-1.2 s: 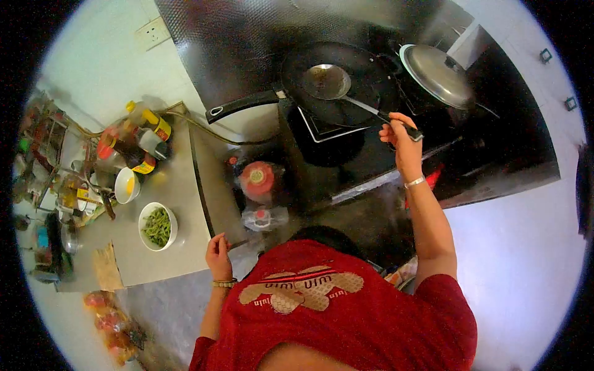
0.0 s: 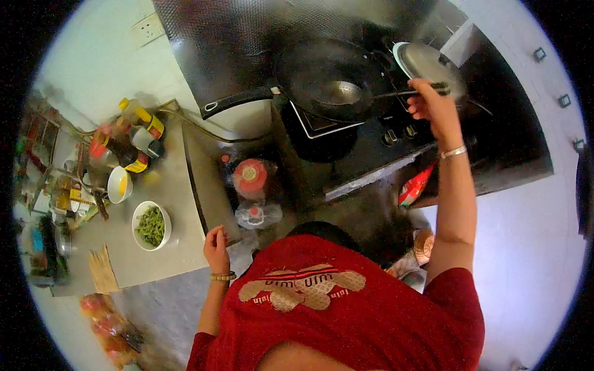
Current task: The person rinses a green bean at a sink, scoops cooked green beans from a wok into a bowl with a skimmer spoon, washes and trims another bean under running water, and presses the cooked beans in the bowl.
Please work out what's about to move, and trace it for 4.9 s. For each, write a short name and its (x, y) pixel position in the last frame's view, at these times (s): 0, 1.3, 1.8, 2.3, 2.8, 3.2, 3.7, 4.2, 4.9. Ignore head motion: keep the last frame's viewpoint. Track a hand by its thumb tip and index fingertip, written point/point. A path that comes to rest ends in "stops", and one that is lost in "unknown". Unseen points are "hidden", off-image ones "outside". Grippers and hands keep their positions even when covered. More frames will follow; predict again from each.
metal skimmer spoon with black handle: (369, 96) (372, 81) (384, 79) (402, 64) (363, 81) (151, 176) (121, 229) (120, 230) (126, 235)
left hand: (220, 232)/(222, 228) (229, 230)/(231, 226) (235, 231)/(237, 227) (234, 231)/(236, 227) (220, 218)/(220, 199) (126, 176)/(118, 153) (139, 231)/(132, 216) (142, 237)/(137, 222) (140, 238)/(139, 232)
right hand: (416, 84)/(411, 85) (413, 147)/(412, 136) (417, 155)/(420, 144) (427, 149)/(431, 139) (432, 153)/(432, 141) (269, 222)/(259, 221) (197, 249)/(184, 249) (191, 251)/(181, 253) (193, 252)/(184, 251)

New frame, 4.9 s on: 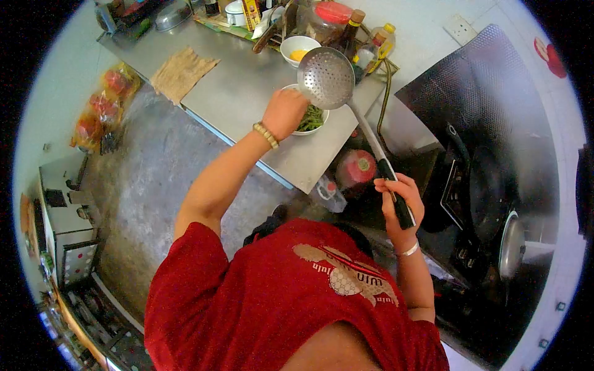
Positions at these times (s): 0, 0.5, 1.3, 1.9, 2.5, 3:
metal skimmer spoon with black handle: (352, 104) (308, 85) (244, 101) (255, 104) stops
left hand: (299, 106)/(303, 103) (283, 116)/(288, 111) (264, 128)/(256, 140) (397, 186)/(409, 180) (470, 184)/(477, 179) (465, 171)/(467, 154)
right hand: (386, 191)/(388, 184) (369, 136)/(369, 126) (288, 175)/(292, 161) (439, 247)/(441, 242) (470, 248)/(472, 250) (510, 214)/(505, 213)

